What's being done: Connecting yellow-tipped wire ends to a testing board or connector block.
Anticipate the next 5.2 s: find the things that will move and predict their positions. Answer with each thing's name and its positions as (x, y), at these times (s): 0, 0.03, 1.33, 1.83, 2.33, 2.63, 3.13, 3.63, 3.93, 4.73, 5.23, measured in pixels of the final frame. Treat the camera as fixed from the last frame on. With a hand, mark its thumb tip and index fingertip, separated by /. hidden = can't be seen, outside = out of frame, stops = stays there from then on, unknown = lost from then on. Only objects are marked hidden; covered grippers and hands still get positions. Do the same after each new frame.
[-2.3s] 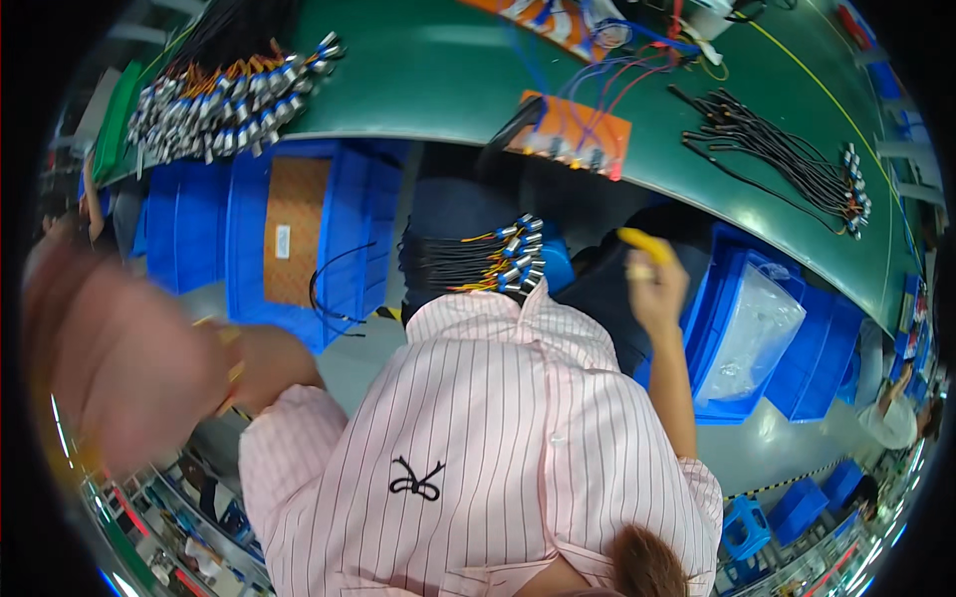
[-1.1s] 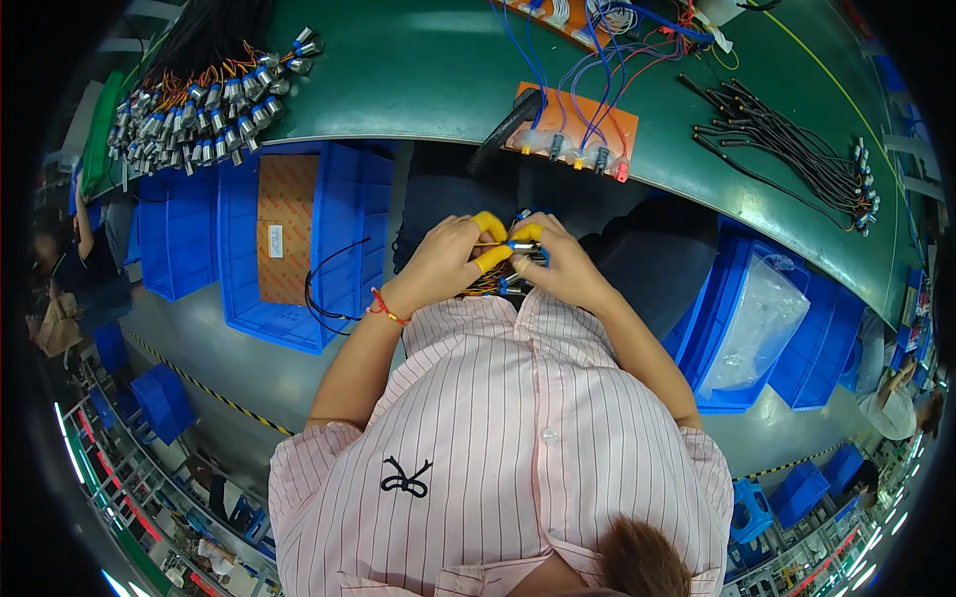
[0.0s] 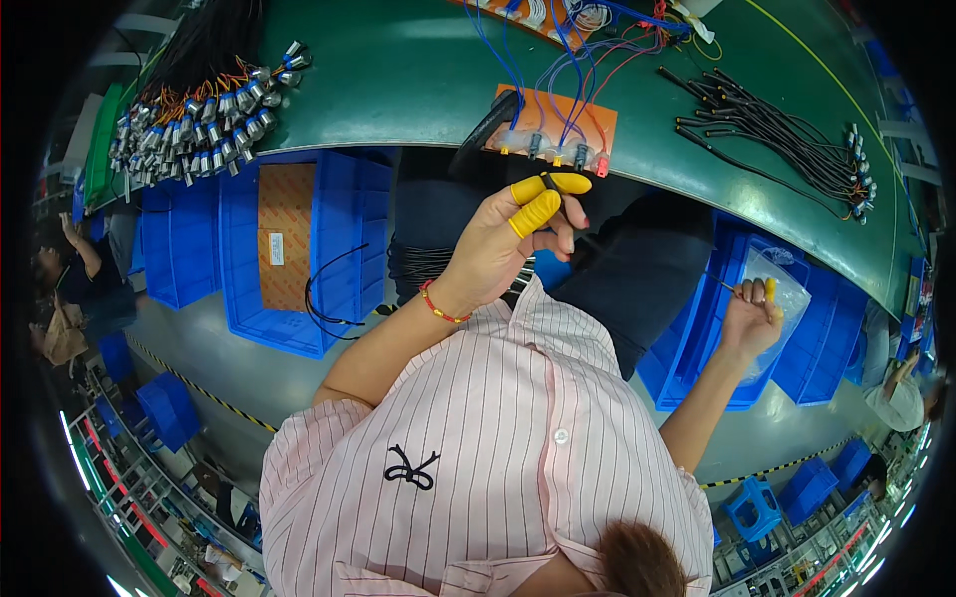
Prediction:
black cable with metal switch: (635, 266) (635, 268) (595, 292) (594, 275) (608, 289) (684, 303) (753, 163) (760, 164) hidden hidden hidden
black cable with metal switch: hidden hidden hidden hidden hidden hidden hidden hidden hidden (651, 237) (618, 277)
left hand: (545, 195)/(576, 182) (546, 197)/(576, 185) (535, 179)/(560, 184) (544, 168)/(572, 182) (549, 192)/(567, 205) (622, 217)/(636, 229) (566, 225)/(584, 204) (459, 251)/(464, 237) (472, 251)/(472, 244) (509, 197)/(535, 181) (536, 186)/(563, 187)
right hand: (771, 303)/(767, 299) (767, 301)/(763, 297) (741, 267)/(731, 266) (747, 274)/(737, 279) (776, 297)/(766, 301) (837, 329)/(835, 318) (875, 243)/(872, 217) (845, 175)/(857, 169) (619, 245)/(611, 217) (798, 297)/(787, 280) (772, 286)/(761, 268)

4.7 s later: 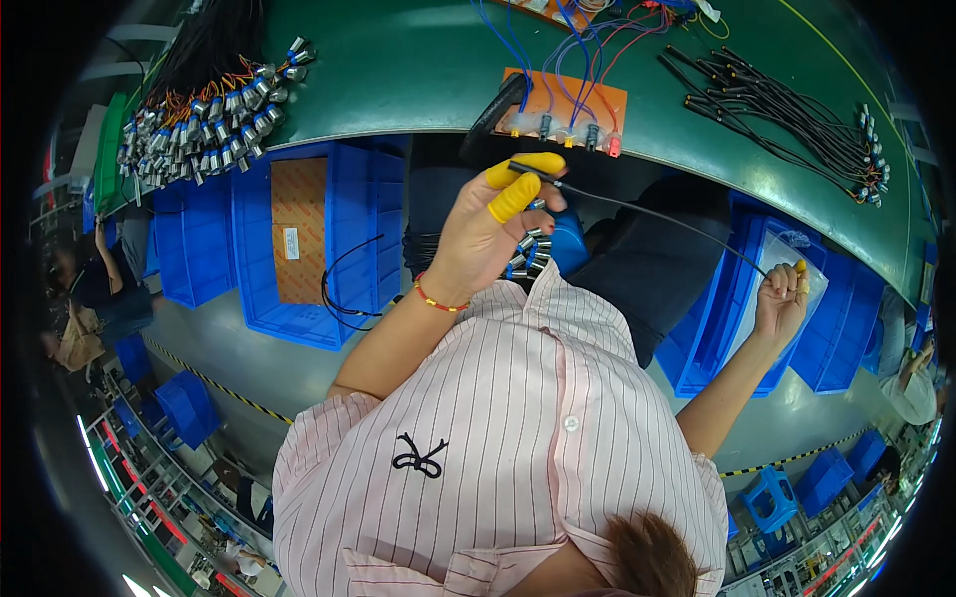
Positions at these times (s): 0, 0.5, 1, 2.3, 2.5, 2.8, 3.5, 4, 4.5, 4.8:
black cable with metal switch: (665, 218) (633, 259) (630, 260) (687, 279) (783, 204) (770, 150) hidden hidden hidden hidden
black cable with metal switch: hidden hidden hidden hidden hidden hidden hidden (540, 209) (670, 215) (642, 269)
left hand: (520, 181)/(546, 164) (546, 169)/(575, 170) (553, 170)/(576, 171) (595, 202)/(613, 222) (682, 120)/(694, 102) (625, 184)/(643, 162) (483, 230)/(484, 218) (504, 221)/(518, 210) (540, 181)/(568, 161) (549, 180)/(578, 170)
right hand: (814, 278)/(802, 261) (787, 267)/(776, 248) (787, 259)/(775, 231) (844, 297)/(847, 259) (889, 289)/(896, 255) (889, 228)/(885, 198) (844, 175)/(848, 157) (679, 238)/(670, 216) (808, 287)/(802, 269) (794, 289)/(790, 263)

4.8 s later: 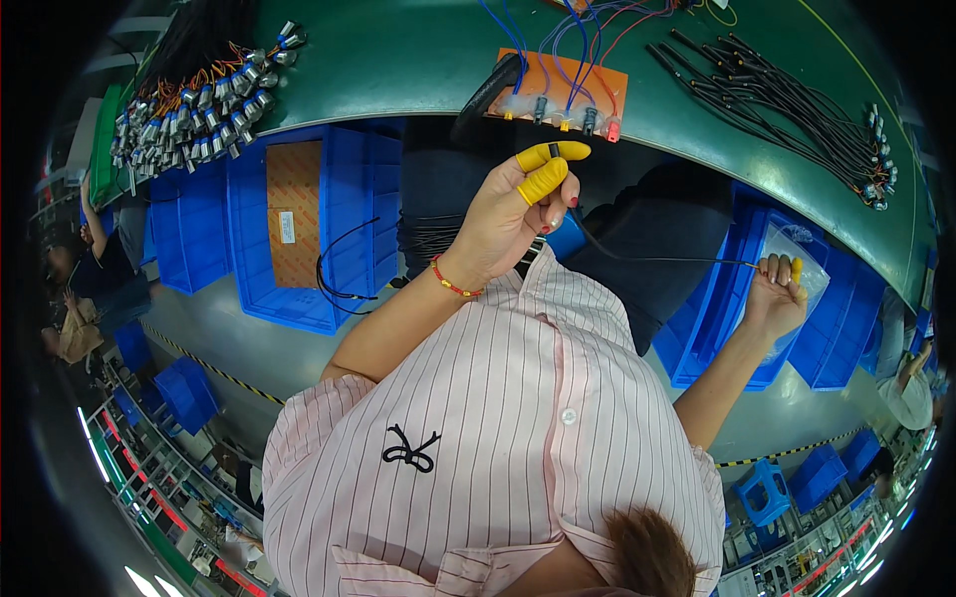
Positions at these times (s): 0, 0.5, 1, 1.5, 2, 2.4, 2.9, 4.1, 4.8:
black cable with metal switch: (642, 258) (635, 262) (632, 285) (632, 284) (636, 274) (695, 285) (757, 135) hidden hidden
black cable with metal switch: hidden hidden hidden hidden hidden hidden hidden (635, 186) (654, 267)
left hand: (547, 164)/(577, 154) (552, 157)/(578, 155) (543, 145)/(569, 155) (548, 139)/(574, 146) (557, 133)/(582, 154) (625, 173)/(641, 189) (597, 190)/(615, 180) (502, 195)/(517, 175) (558, 169)/(594, 162)
right hand: (797, 287)/(794, 260) (793, 266)/(789, 237) (798, 263)/(792, 227) (798, 257)/(793, 217) (809, 284)/(810, 262) (857, 320)/(864, 294) (888, 233)/(888, 204) (824, 251)/(811, 236) (815, 284)/(810, 283)

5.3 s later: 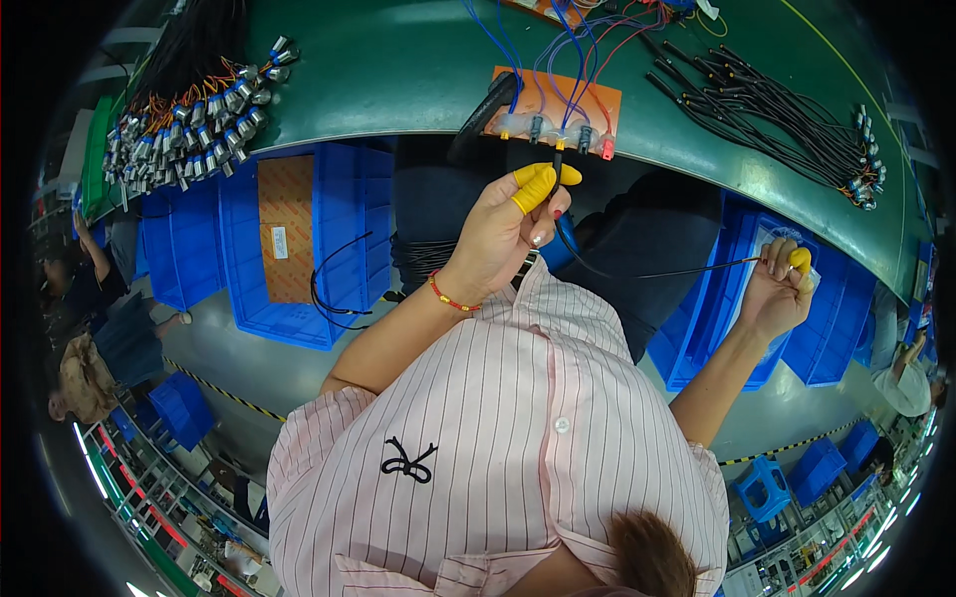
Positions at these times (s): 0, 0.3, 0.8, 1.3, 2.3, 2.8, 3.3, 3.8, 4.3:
black cable with metal switch: (636, 278) (637, 282) (637, 283) (651, 265) (743, 142) (756, 142) hidden hidden hidden
black cable with metal switch: hidden hidden hidden hidden hidden hidden hidden (528, 254) (673, 227)
left hand: (540, 174)/(572, 176) (539, 168)/(567, 173) (537, 163)/(564, 168) (555, 153)/(581, 175) (651, 198)/(665, 165) (475, 230)/(479, 215) (508, 232)/(508, 219) (540, 247)/(551, 252) (476, 213)/(492, 199)
right hand: (799, 278)/(792, 266) (800, 274)/(794, 253) (802, 270)/(795, 249) (809, 286)/(807, 278) (885, 236)/(885, 208) (874, 175)/(871, 162) (614, 228)/(611, 197) (644, 215)/(627, 195) (832, 281)/(826, 250)

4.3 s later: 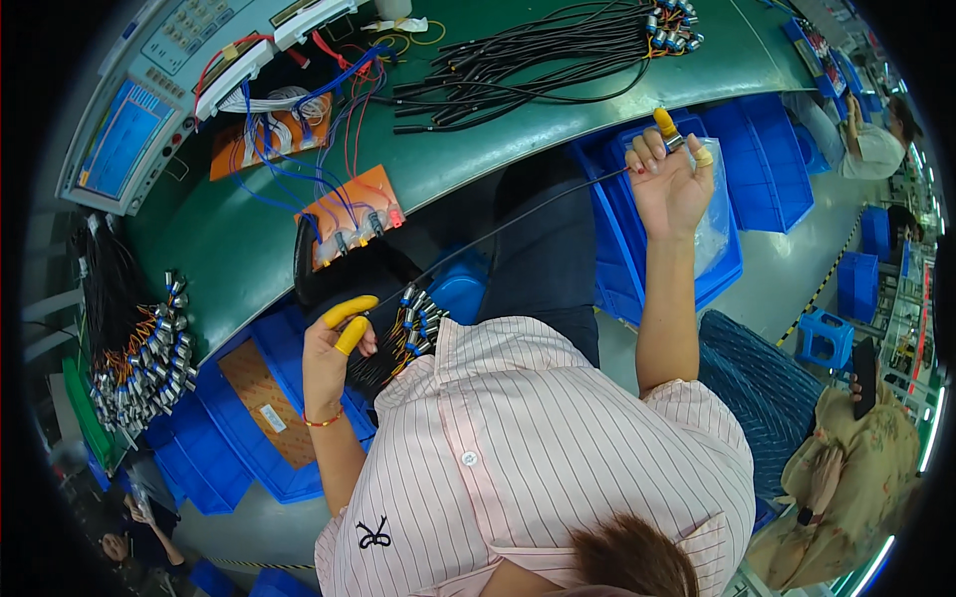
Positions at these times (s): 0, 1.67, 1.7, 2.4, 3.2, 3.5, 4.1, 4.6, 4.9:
black cable with metal switch: (500, 227) (529, 291) (527, 294) (496, 296) (496, 295) (512, 283) (565, 274) (561, 107) (567, 111)
left hand: (362, 322)/(369, 304) (416, 255)/(444, 248) (413, 257)/(441, 251) (382, 264)/(403, 258) (371, 253)/(398, 251) (369, 244)/(400, 247) (420, 281)/(449, 285) (438, 152)/(410, 105) (483, 145)/(461, 78)
right hand: (695, 139)/(665, 120) (667, 174)/(637, 149) (664, 175)/(634, 151) (644, 163)/(605, 148) (647, 166)/(619, 158) (676, 174)/(656, 160) (734, 172)/(718, 150) (743, 75)/(725, 49) (715, 58)/(698, 39)

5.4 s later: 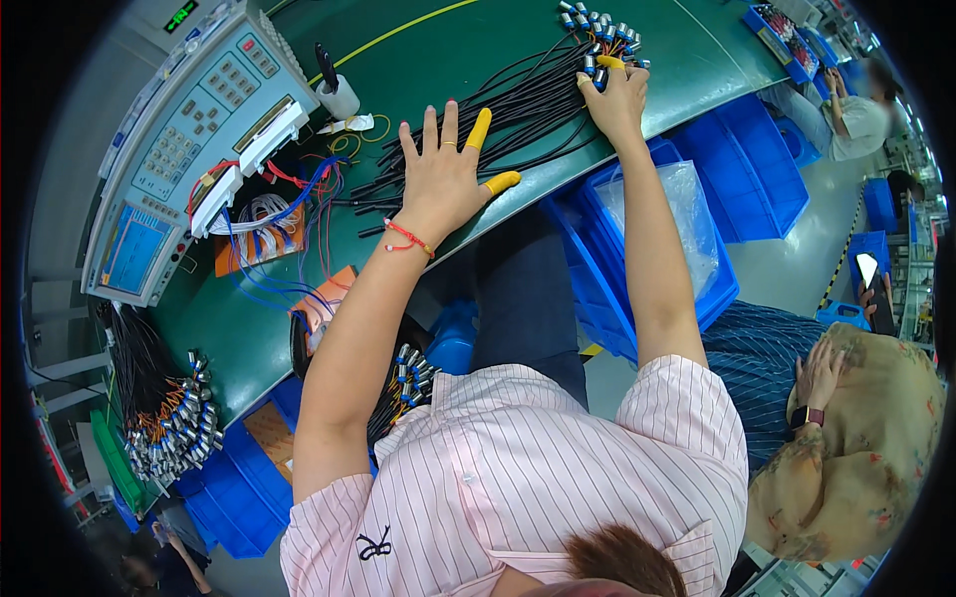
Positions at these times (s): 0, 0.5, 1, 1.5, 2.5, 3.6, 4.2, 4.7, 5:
black cable with metal switch: hidden hidden hidden hidden hidden hidden (369, 374) (464, 329) (443, 360)
bunch of black switch cables: (515, 113) (528, 110) (540, 101) (541, 103) (502, 110) stops
left hand: (498, 178)/(479, 117) (505, 167)/(481, 117) (500, 151)/(468, 103) (470, 161)/(464, 134) (362, 411)/(352, 392) (382, 408)/(378, 404) (345, 407)/(348, 398) (316, 402)/(329, 383) (309, 393)/(325, 367)
right hand: (581, 78)/(609, 64) (626, 74)/(649, 77) (634, 58)/(659, 53) (632, 30)/(649, 29) (378, 130)/(381, 115) (397, 298)/(382, 281) (445, 318)/(442, 310) (639, 232)/(621, 232) (578, 241)/(562, 238)

